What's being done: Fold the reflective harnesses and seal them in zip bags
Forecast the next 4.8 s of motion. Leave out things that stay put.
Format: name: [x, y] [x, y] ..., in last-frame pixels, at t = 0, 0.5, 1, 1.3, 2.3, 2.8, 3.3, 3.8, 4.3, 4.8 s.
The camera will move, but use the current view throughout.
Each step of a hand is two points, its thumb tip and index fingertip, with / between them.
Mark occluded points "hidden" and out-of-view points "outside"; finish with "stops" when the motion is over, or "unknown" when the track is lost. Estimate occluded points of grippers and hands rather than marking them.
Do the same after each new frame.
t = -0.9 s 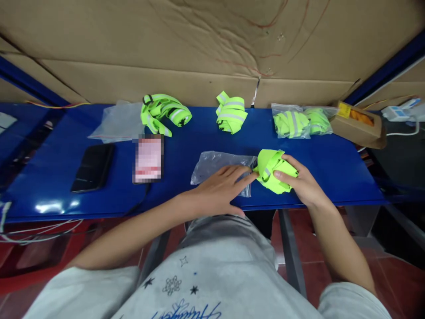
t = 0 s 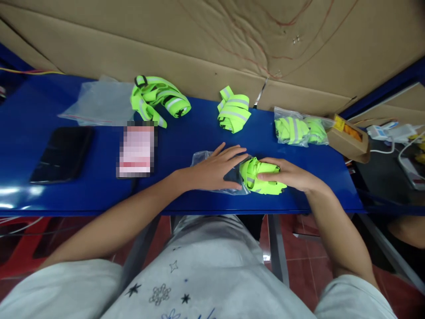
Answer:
neon green reflective harness: [262, 175] [264, 174] [260, 173] [259, 175] [245, 168] [243, 167] [236, 167] [238, 167] [239, 162] [241, 165]
clear zip bag: [219, 173] [220, 173] [218, 184] [218, 176] [206, 164] [207, 164] [204, 179] [198, 165] [206, 166] [208, 172]
left hand: [242, 190]/[252, 157] [247, 181]/[241, 168] [242, 171]/[236, 175] [251, 182]/[244, 175] [231, 172]/[255, 144] [234, 188]/[256, 144] [232, 184]/[242, 134] [225, 171]/[252, 156] [232, 190]/[246, 135] [231, 185]/[235, 152]
right hand: [256, 178]/[252, 167] [258, 176]/[255, 168] [258, 176]/[249, 161] [253, 177]/[239, 161] [241, 169]/[238, 154] [237, 164]/[245, 151] [235, 173]/[239, 158] [231, 167]/[235, 151] [235, 173]/[239, 149] [234, 172]/[238, 157]

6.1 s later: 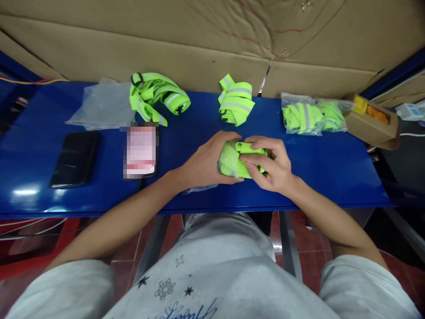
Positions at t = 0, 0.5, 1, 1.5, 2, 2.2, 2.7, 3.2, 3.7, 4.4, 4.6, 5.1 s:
neon green reflective harness: [240, 159] [242, 158] [237, 162] [236, 163] [236, 173] [228, 180] [205, 192] [223, 177] [226, 175] [222, 166] stops
clear zip bag: [216, 168] [211, 174] [210, 176] [211, 179] [209, 189] [210, 191] [206, 190] [223, 173] [226, 168] [225, 160] [226, 160] [223, 157]
left hand: [240, 179]/[240, 139] [241, 181]/[237, 141] [240, 177]/[235, 149] [243, 179]/[241, 146] [240, 190]/[252, 170] [248, 188]/[256, 165] [244, 165]/[253, 135] [247, 175]/[251, 157] [247, 156]/[249, 145] [227, 126]/[238, 137] [229, 126]/[238, 130] [228, 126]/[236, 128]
right hand: [249, 164]/[240, 162] [245, 149]/[241, 143] [237, 162]/[233, 161] [237, 160]/[233, 159] [242, 180]/[236, 157] [238, 175]/[233, 158] [226, 210]/[212, 183] [240, 162]/[233, 146] [246, 155]/[251, 155] [256, 147]/[257, 146] [255, 148]/[258, 149] [256, 145]/[251, 140]

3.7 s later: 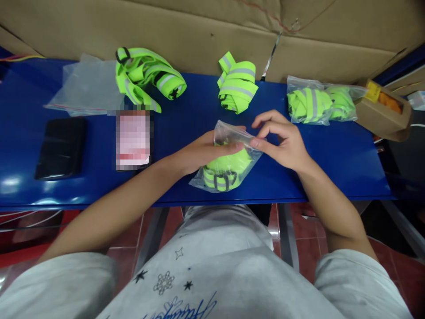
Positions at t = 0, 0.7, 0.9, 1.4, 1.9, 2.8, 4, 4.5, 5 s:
neon green reflective harness: [226, 167] [222, 158] [223, 158] [220, 157] [215, 164] [214, 189] [222, 159] stops
clear zip bag: [226, 159] [225, 151] [226, 151] [223, 147] [219, 156] [225, 183] [225, 149] stops
left hand: [249, 146]/[251, 134] [227, 113]/[239, 126] [229, 112]/[239, 117] [229, 111]/[237, 116] [231, 155]/[243, 127] [246, 181]/[254, 170] [223, 109]/[232, 116] [219, 106]/[231, 113] [222, 109]/[234, 115]
right hand: [248, 145]/[253, 146] [259, 137]/[260, 136] [258, 137]/[261, 139] [260, 134]/[253, 129] [263, 143]/[262, 144] [262, 123]/[259, 126] [254, 134]/[261, 136] [262, 134]/[262, 132] [259, 135]/[264, 133]

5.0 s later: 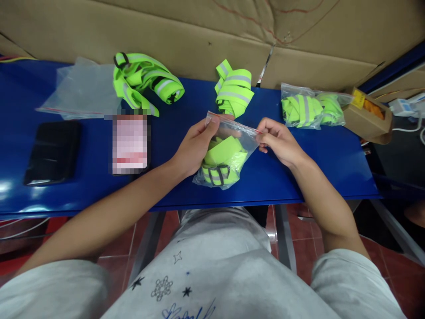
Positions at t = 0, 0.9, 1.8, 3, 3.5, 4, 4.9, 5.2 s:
neon green reflective harness: [222, 161] [227, 168] [231, 178] [234, 135] [321, 97] stops
clear zip bag: [224, 152] [229, 158] [233, 171] [232, 128] [320, 97] stops
neon green reflective harness: [234, 90] [234, 90] [234, 90] [234, 90] [234, 90] [233, 85] [248, 128] [244, 131]
left hand: [221, 114]/[232, 120] [230, 121]/[239, 124] [243, 135]/[250, 135] [204, 99]/[216, 106] [232, 130]/[236, 137] [215, 118]/[223, 126] [223, 135]/[219, 143] [226, 150]/[235, 142]
right hand: [256, 139]/[261, 137] [250, 140]/[253, 140] [242, 143]/[249, 146] [250, 140]/[248, 125] [350, 71]/[360, 62] [217, 99]/[230, 78] [258, 113]/[251, 103] [244, 122]/[242, 102]

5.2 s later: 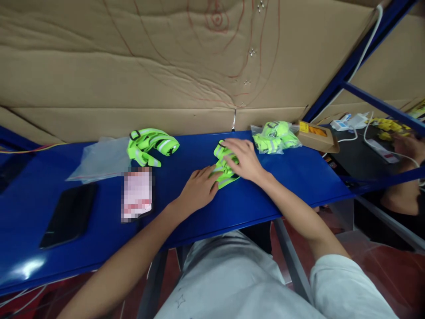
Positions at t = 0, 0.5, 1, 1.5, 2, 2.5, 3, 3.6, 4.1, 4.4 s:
neon green reflective harness: [226, 164] [228, 155] [221, 160] [214, 166] [213, 180] [212, 197] [206, 196] [211, 194] [208, 197] [208, 198]
left hand: [216, 181]/[223, 174] [198, 175]/[208, 171] [220, 179]/[223, 172] [209, 174]/[208, 174] [214, 188]/[215, 188] [217, 177]/[219, 161] [217, 169]/[212, 166] [220, 178]/[217, 161] [215, 178]/[214, 170] [216, 180]/[217, 169]
right hand: [225, 158]/[221, 145] [249, 141]/[247, 133] [230, 154]/[236, 136] [244, 143]/[241, 136] [240, 145]/[240, 138] [228, 157]/[225, 161] [224, 164]/[219, 149] [223, 157]/[222, 146] [219, 177]/[210, 154] [222, 169]/[209, 154]

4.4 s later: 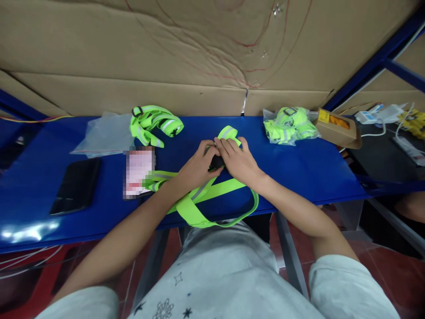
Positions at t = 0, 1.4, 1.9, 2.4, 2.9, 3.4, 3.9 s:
neon green reflective harness: [209, 184] hidden hidden [233, 168] [231, 171] [234, 169] [227, 153]

